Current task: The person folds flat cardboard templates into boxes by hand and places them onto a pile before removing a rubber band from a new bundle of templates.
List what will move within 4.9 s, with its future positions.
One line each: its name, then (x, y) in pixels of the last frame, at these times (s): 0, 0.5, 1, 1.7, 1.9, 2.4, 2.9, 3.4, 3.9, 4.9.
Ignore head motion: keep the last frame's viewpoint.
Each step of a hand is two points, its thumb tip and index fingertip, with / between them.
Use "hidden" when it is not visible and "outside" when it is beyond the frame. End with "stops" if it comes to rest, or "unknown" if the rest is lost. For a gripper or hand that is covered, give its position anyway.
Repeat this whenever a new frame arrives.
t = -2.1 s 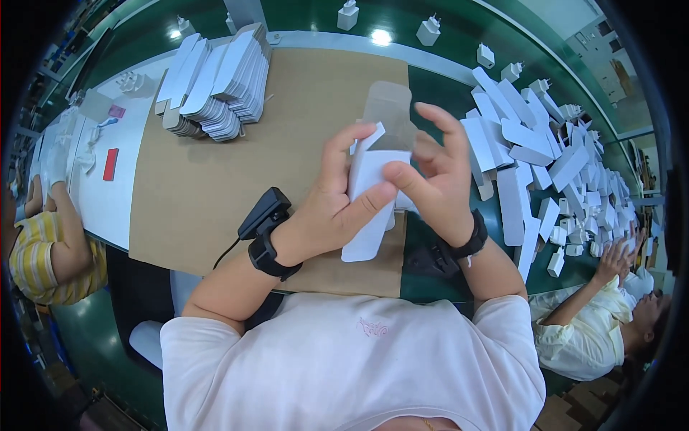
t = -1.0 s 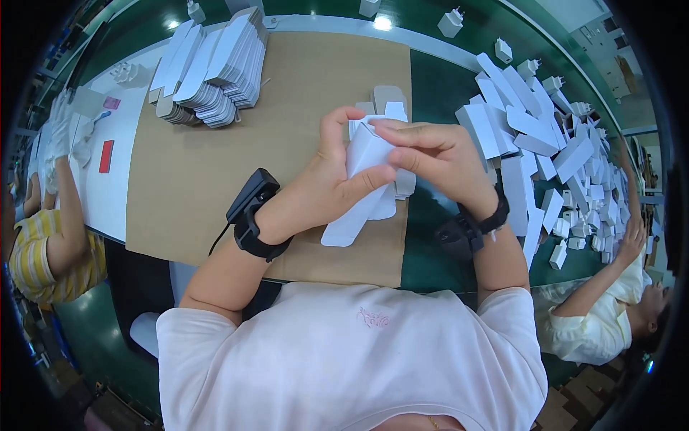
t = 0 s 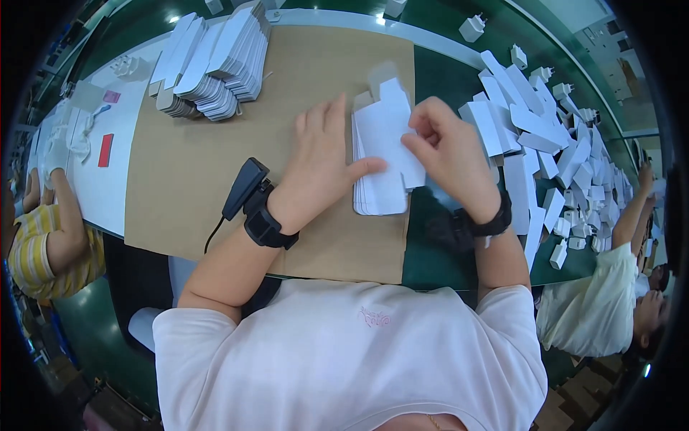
white cardboard box: (388, 140) (384, 147) (378, 164) (372, 174) (376, 175) (377, 166) hidden hidden hidden hidden
white cardboard box: hidden hidden hidden hidden hidden hidden (381, 152) (378, 146) (385, 166) (376, 167)
left hand: (373, 163)/(346, 100) (375, 151)/(354, 159) (397, 166)/(362, 100) (388, 156)/(363, 106) (394, 167)/(366, 108) (373, 155)/(352, 105) (367, 171)/(353, 109) (375, 168)/(357, 101) (390, 168)/(364, 104) (394, 162)/(367, 110)
right hand: (413, 139)/(415, 121) (401, 135)/(402, 84) (396, 140)/(407, 122) (412, 134)/(393, 118) (412, 132)/(394, 114) (422, 140)/(413, 116) (414, 128)/(420, 100) (401, 135)/(408, 110) (385, 160)/(410, 129) (414, 128)/(397, 107)

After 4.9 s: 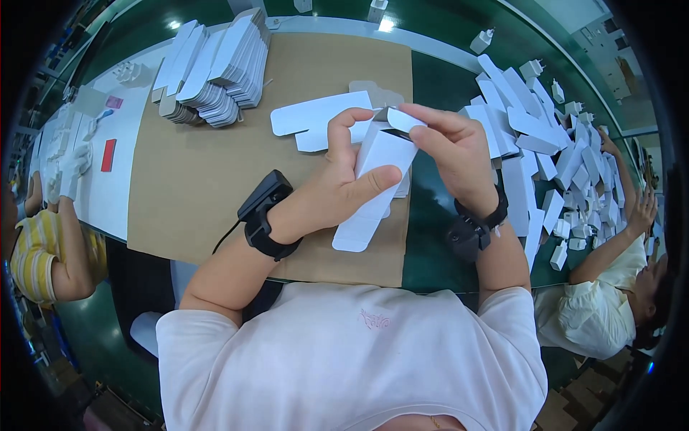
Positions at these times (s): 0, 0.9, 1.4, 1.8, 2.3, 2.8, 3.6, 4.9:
white cardboard box: (321, 119) (359, 118) (373, 148) (381, 159) (361, 160) (366, 171) (542, 132) hidden
white cardboard box: hidden hidden hidden hidden hidden hidden (372, 150) (397, 127)
left hand: (394, 167)/(368, 117) (346, 131)/(331, 114) (391, 168)/(371, 132) (406, 196)/(365, 103) (384, 160)/(354, 101) (383, 155)/(358, 108) (362, 152)/(342, 101) (395, 165)/(370, 167)
right hand: (414, 133)/(397, 113) (454, 108)/(454, 79) (388, 154)/(397, 134) (390, 149)/(399, 148) (395, 132)/(390, 111) (408, 139)/(390, 120) (580, 105)/(577, 93) (405, 137)/(410, 107)

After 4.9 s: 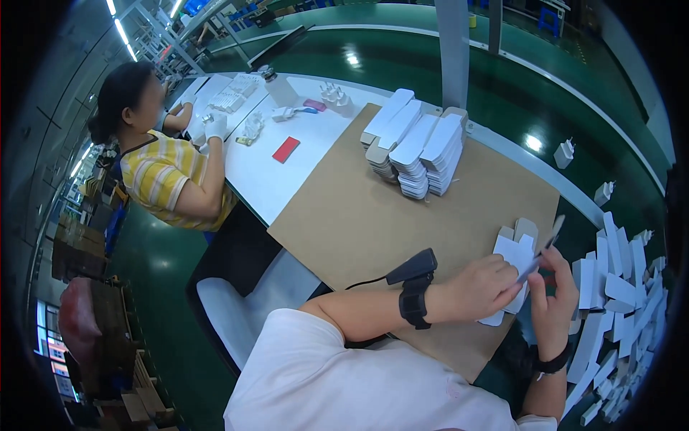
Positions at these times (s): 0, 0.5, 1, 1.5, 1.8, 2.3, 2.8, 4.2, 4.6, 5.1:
white cardboard box: (533, 264) (516, 290) (509, 294) (507, 289) (550, 286) hidden hidden hidden hidden hidden
white cardboard box: hidden hidden hidden hidden (507, 275) (511, 275) (526, 275) (509, 287) (508, 289) (624, 306)
left hand: (518, 290)/(501, 284) (518, 308)/(526, 249) (515, 287)/(519, 248) (511, 295)/(517, 246) (509, 285)/(512, 241) (494, 282)/(507, 238) (506, 291)/(516, 238) (516, 296)/(516, 242) (520, 284)/(513, 240) (497, 280)/(505, 239)
right hand: (534, 272)/(545, 251) (534, 285)/(563, 252) (529, 277)/(535, 265) (536, 275)/(528, 259) (592, 274)/(593, 258) (530, 268)/(533, 257) (527, 273)/(542, 270) (536, 270)/(532, 252) (527, 281)/(524, 259) (643, 275)/(646, 259)

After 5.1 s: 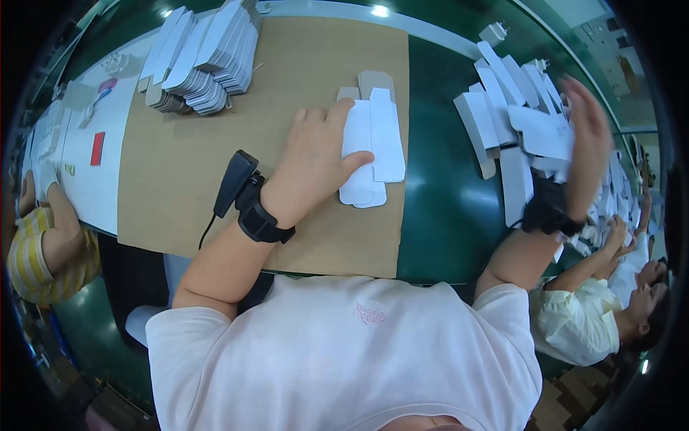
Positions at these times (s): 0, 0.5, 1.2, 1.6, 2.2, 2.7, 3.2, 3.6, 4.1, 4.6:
white cardboard box: (371, 142) (357, 135) (372, 143) (347, 162) (366, 161) (574, 146) hidden hidden hidden hidden
left hand: (357, 152)/(344, 103) (363, 152)/(344, 102) (388, 166)/(343, 81) (362, 145)/(323, 93) (391, 173)/(351, 87) (365, 144)/(340, 94) (355, 148)/(337, 101) (372, 157)/(359, 104) (398, 185)/(364, 81) (389, 172)/(348, 76)
right hand: (561, 97)/(558, 80) (383, 122)/(385, 77) (371, 138)/(397, 104) (380, 115)/(370, 118) (401, 123)/(380, 106) (603, 109)/(601, 94) (399, 118)/(399, 94) (385, 127)/(404, 107) (368, 151)/(398, 131) (373, 162)/(378, 142)

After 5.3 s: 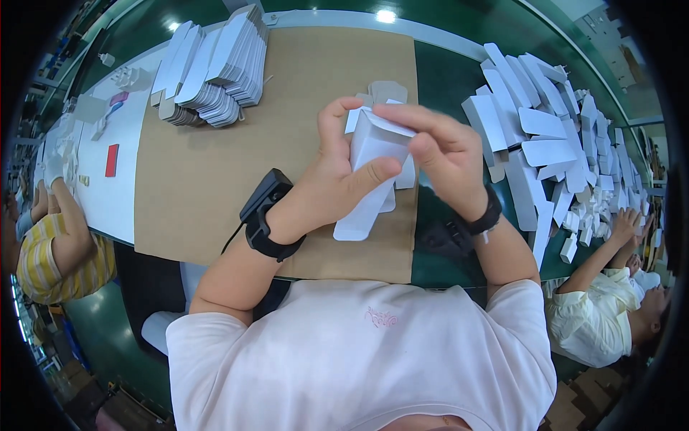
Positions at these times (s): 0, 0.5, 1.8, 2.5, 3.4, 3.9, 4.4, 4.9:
white cardboard box: hidden hidden (390, 155) (379, 172) (547, 133) hidden hidden hidden
flat white cardboard box template: hidden hidden hidden hidden (390, 149) (385, 143) (377, 125) (379, 131)
left hand: (395, 158)/(359, 104) (400, 166)/(360, 101) (406, 176)/(371, 96) (396, 167)/(365, 91) (383, 155)/(357, 103) (373, 164)/(358, 114) (362, 154)/(345, 112) (369, 159)/(356, 110)
right hand: (414, 137)/(393, 119) (404, 149)/(385, 131) (392, 138)/(410, 110) (418, 128)/(399, 108) (581, 94)/(576, 81) (408, 126)/(408, 104) (404, 134)/(404, 110) (407, 132)/(405, 122)

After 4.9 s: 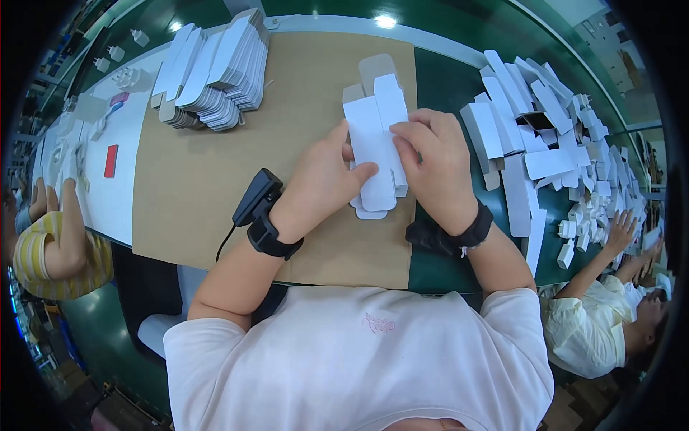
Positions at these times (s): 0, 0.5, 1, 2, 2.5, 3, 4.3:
flat white cardboard box template: (377, 138) (376, 136) (380, 134) (381, 137) (390, 142) (386, 142) (386, 148)
left hand: (367, 166)/(354, 116) (374, 157)/(356, 130) (371, 148)/(354, 120) (372, 151)/(358, 121) (382, 164)/(370, 133) (370, 152)/(357, 123) (390, 162)/(391, 156)
right hand: (404, 139)/(402, 130) (405, 138)/(403, 129) (408, 134)/(404, 122) (409, 134)/(400, 115) (425, 134)/(418, 121) (419, 136)/(431, 87) (403, 127)/(405, 92)

